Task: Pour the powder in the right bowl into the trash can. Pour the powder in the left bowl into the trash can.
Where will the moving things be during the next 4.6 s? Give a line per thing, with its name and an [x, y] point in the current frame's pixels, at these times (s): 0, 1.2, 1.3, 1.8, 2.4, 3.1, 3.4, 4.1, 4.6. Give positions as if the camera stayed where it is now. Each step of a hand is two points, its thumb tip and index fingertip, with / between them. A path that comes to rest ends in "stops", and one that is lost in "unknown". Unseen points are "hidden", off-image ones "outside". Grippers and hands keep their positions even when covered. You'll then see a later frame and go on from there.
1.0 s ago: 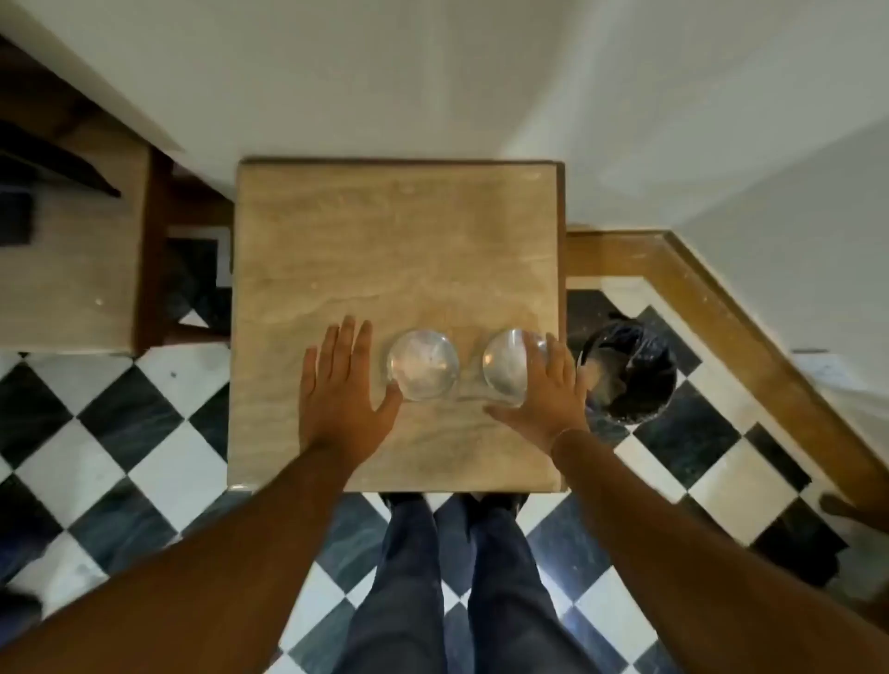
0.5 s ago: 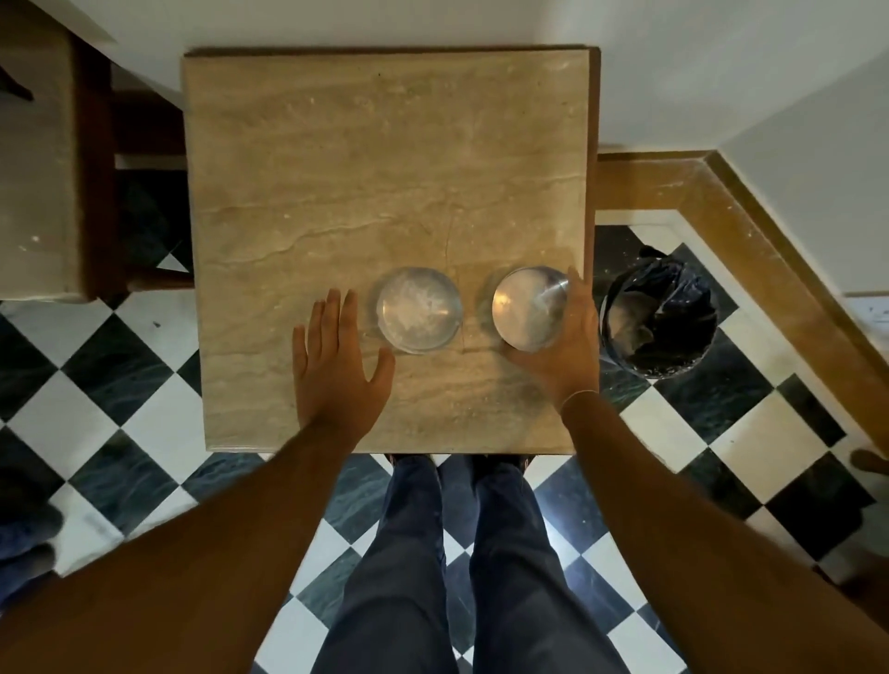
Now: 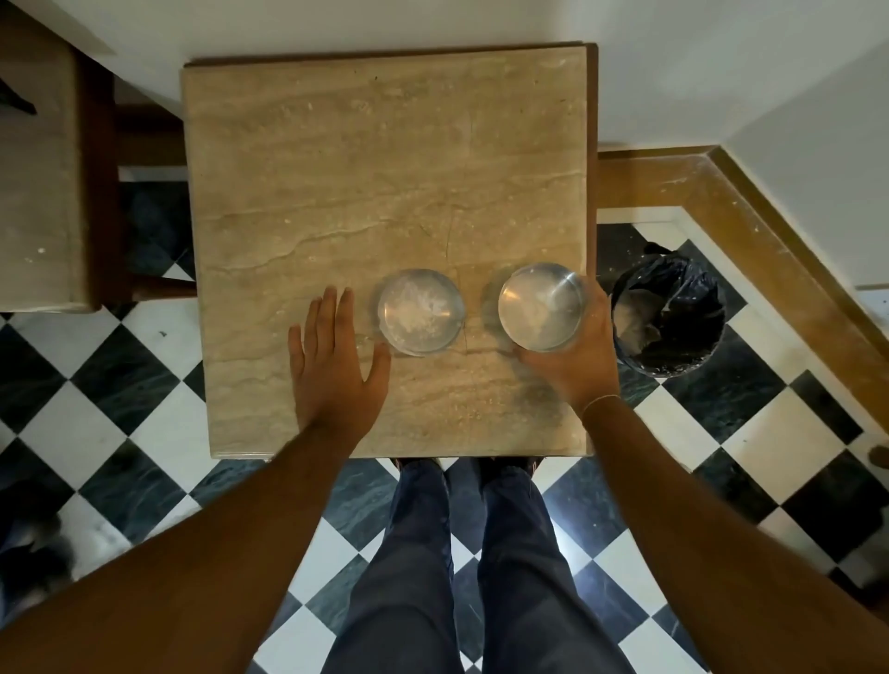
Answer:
shiny steel bowl: [542, 307] [641, 318] [700, 318] [722, 302] [692, 323] [552, 311] [536, 318] [557, 320] [557, 320]
powder-dusted steel bowl: [421, 311] [421, 311] [421, 311] [421, 311] [421, 311] [421, 311] [421, 311] [486, 321] [724, 310]
left hand: [377, 340]/[340, 290] [465, 271]/[454, 226] [414, 269]/[385, 217] [391, 295]/[350, 246] [390, 307]/[353, 260] [396, 316]/[351, 266] [448, 365]/[390, 276] [512, 369]/[477, 249] [425, 316]/[384, 261]
right hand: [500, 351]/[571, 278] [689, 281]/[622, 281] [747, 291]/[717, 280] [682, 288]/[744, 262] [654, 312]/[720, 294] [586, 272]/[565, 294] [560, 275]/[553, 309] [509, 276]/[468, 289] [731, 300]/[737, 275]

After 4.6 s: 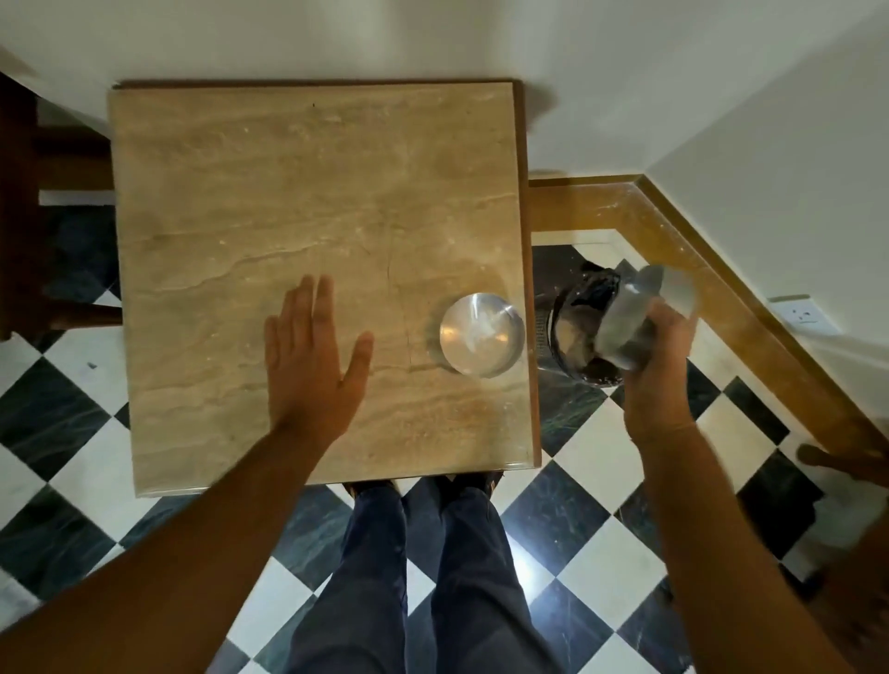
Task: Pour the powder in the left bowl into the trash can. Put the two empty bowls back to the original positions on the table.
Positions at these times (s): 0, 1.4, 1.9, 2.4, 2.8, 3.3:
shiny steel bowl: [482, 335] [482, 335] [482, 335] [482, 335] [463, 338] [468, 333]
powder-dusted steel bowl: [642, 317] [603, 323] [590, 309] [416, 326] [367, 336] [365, 339]
left hand: [362, 332]/[319, 278] [351, 349]/[312, 305] [405, 351]/[352, 275] [449, 378]/[386, 265] [403, 379]/[338, 294] [413, 378]/[336, 291]
right hand: [645, 306]/[654, 285] [572, 325]/[622, 295] [631, 289]/[575, 280] [438, 279]/[408, 306] [465, 288]/[457, 298] [469, 296]/[474, 275]

